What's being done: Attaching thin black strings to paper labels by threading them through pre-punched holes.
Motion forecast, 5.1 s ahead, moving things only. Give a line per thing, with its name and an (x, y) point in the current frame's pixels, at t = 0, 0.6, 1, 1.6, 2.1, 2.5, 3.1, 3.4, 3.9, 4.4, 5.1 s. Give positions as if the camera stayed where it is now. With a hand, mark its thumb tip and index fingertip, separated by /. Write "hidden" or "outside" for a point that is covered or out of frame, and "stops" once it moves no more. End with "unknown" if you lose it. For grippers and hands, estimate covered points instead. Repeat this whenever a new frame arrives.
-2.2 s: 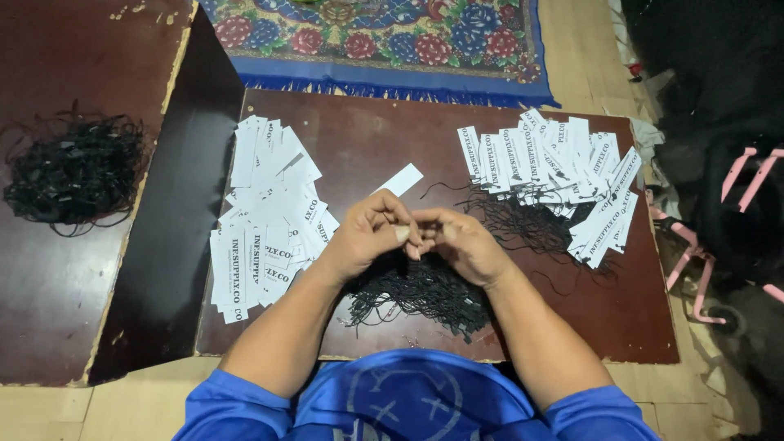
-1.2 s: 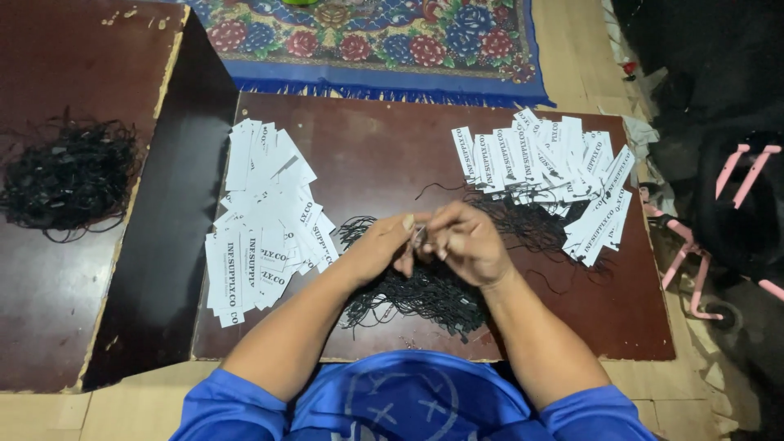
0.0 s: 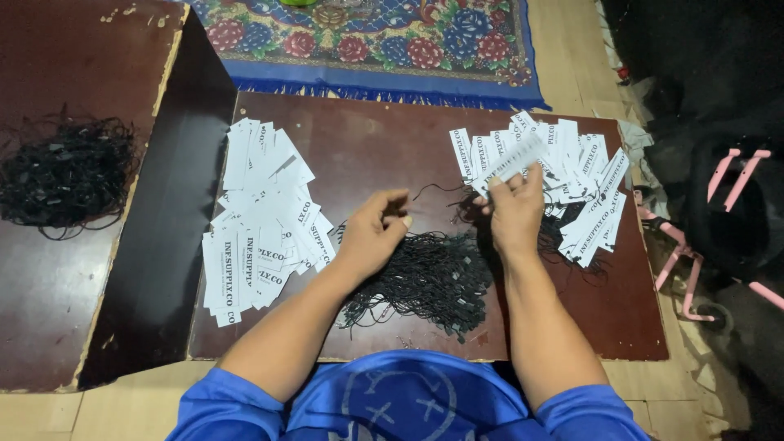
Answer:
thin black string: hidden hidden hidden hidden (445, 233) (430, 227) (424, 207) (420, 201) (422, 224) (410, 226) (413, 220)
left hand: (406, 221)/(407, 193) (384, 199)/(382, 174) (385, 199)/(386, 178) (393, 207)/(397, 192) (394, 208)/(398, 193) (418, 239)/(427, 214) (395, 211)/(397, 211) (378, 198)/(378, 197) (403, 222)/(411, 215) (411, 233)/(420, 219) (411, 227)/(418, 211)
right hand: (495, 181)/(518, 156) (480, 184)/(483, 164) (469, 200)/(470, 196) (448, 238)/(455, 233) (448, 238)/(458, 236) (441, 227)/(442, 221) (458, 206)/(451, 203) (473, 206)/(461, 203) (441, 226)/(433, 209) (412, 235)/(412, 237) (410, 234)/(410, 236)

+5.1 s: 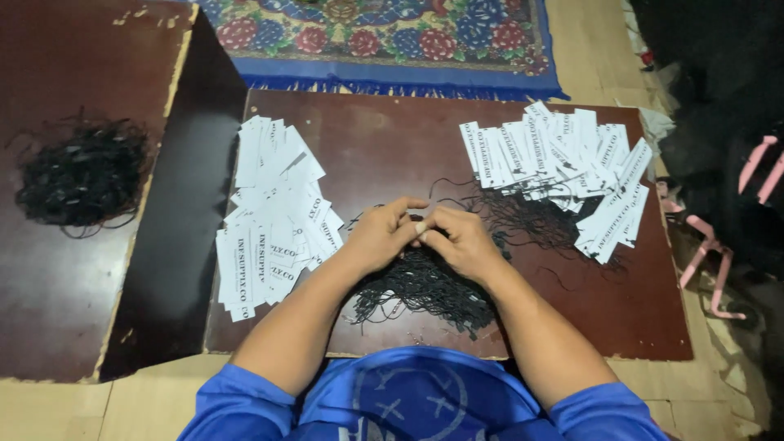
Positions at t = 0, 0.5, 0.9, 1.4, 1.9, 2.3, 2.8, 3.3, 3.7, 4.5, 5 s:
white printed paper label: hidden hidden hidden (304, 150) (364, 177) (383, 177) (389, 194) (418, 213) (413, 205) (419, 247) (409, 253)
thin black string: (423, 218) (413, 220) (412, 221) (415, 221) (416, 220) (414, 221) (416, 223) (441, 216) (440, 206) (435, 206) (432, 214)
left hand: (421, 225)/(428, 209) (288, 173)/(260, 162) (282, 169)/(271, 170) (297, 153)/(301, 144) (349, 184)/(365, 163) (375, 183)/(372, 183) (384, 187)/(398, 176) (424, 227)/(425, 188) (415, 222)/(415, 189) (420, 217)/(434, 213) (420, 218)/(423, 224)
right hand: (420, 232)/(420, 234) (425, 222)/(426, 226) (425, 223)/(426, 229) (426, 223)/(426, 229) (426, 222)/(427, 228) (425, 225)/(426, 229) (429, 221)/(430, 225) (442, 210)/(442, 215) (443, 207)/(443, 213) (435, 217)/(436, 224) (431, 228)/(434, 223)

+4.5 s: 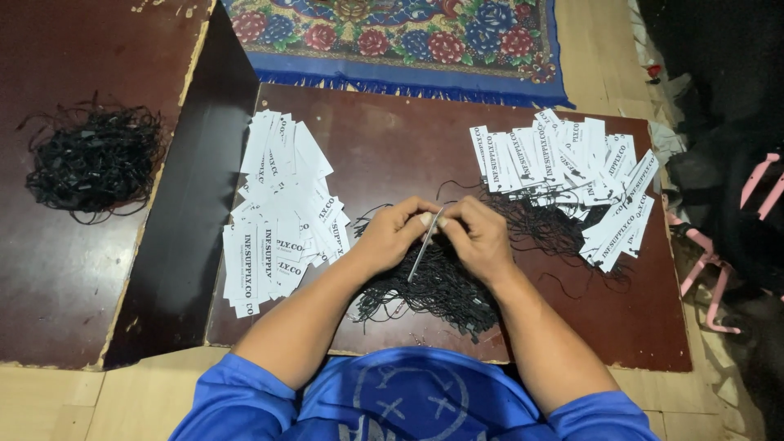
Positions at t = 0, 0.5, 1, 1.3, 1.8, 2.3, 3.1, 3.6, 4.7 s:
white printed paper label: (424, 246) (414, 251) (418, 227) (417, 202) (462, 169) (427, 186) (464, 164) (551, 143) hidden
thin black string: (442, 206) (438, 213) (421, 209) (411, 201) (399, 193) (414, 202) (449, 213) (468, 201) hidden
left hand: (427, 217)/(440, 212) (427, 217)/(429, 224) (404, 201)/(409, 206) (374, 177)/(373, 180) (343, 163)/(339, 166) (368, 170)/(366, 173) (422, 227)/(416, 233) (407, 198)/(407, 193) (461, 276)/(458, 225)
right hand: (442, 217)/(442, 223) (437, 228)/(440, 223) (441, 221)/(439, 220) (449, 214)/(449, 211) (465, 200)/(465, 201) (469, 197)/(469, 192) (489, 190)/(493, 177) (538, 169)/(544, 156) (484, 214)/(475, 212)

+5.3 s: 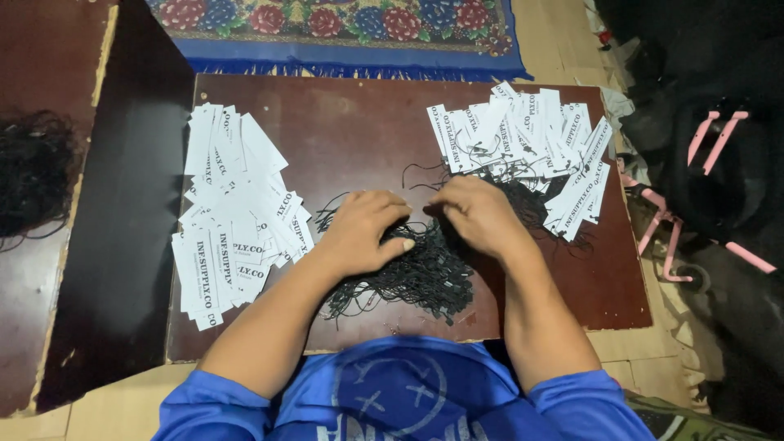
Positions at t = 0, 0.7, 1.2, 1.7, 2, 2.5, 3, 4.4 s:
thin black string: hidden hidden hidden hidden hidden (421, 220) (429, 209) (420, 190)
left hand: (413, 244)/(410, 216) (413, 303)/(424, 233) (423, 281)/(421, 232) (420, 270)/(417, 230) (419, 266)/(417, 228) (411, 246)/(412, 217) (412, 237)/(412, 211) (379, 205)/(377, 202)
right hand: (447, 205)/(432, 204) (443, 215)/(435, 211) (443, 193)/(427, 177) (474, 186)/(458, 178) (455, 188)/(442, 177) (429, 225)/(432, 222) (434, 211)/(441, 212) (476, 174)/(473, 165)

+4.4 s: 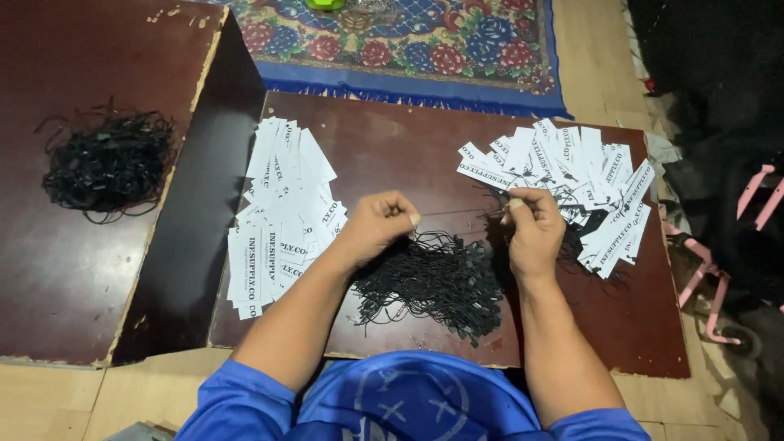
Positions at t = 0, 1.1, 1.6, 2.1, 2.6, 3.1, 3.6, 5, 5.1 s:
white printed paper label: hidden hidden hidden hidden hidden hidden hidden (339, 153) (360, 161)
thin black string: (459, 211) (434, 221) (439, 223) (436, 216) stops
left hand: (420, 221)/(418, 218) (423, 216)/(431, 208) (435, 229)/(442, 208) (301, 163)/(266, 150) (293, 167)/(274, 163) (293, 170)/(276, 169) (291, 164)/(266, 159) (336, 169)/(337, 154) (357, 177)/(356, 167)
right hand: (515, 202)/(513, 193) (441, 235)/(439, 222) (439, 236)/(440, 239) (452, 222)/(450, 221) (449, 225)/(447, 224) stops

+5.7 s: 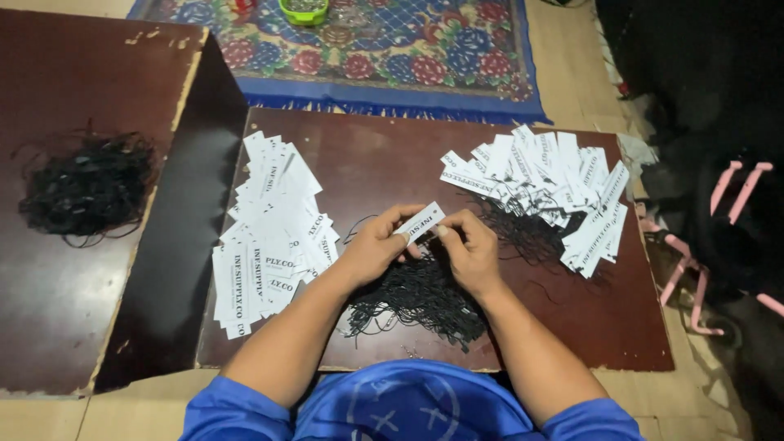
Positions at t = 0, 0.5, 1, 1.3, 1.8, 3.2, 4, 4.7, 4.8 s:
white printed paper label: (418, 224) (423, 249) (422, 253) (421, 251) (421, 251) (408, 271) stops
thin black string: (435, 229) (430, 224) (434, 224) (434, 222) (433, 222) (420, 221) stops
left hand: (405, 236)/(425, 206) (417, 244)/(425, 218) (428, 247)/(436, 218) (426, 245)/(436, 221) (427, 247)/(434, 220) (416, 234)/(418, 238) stops
right hand: (441, 223)/(439, 226) (435, 225)/(434, 231) (441, 221)/(439, 228) (441, 219)/(441, 226) (437, 223)/(436, 227) (423, 237)/(423, 241) stops

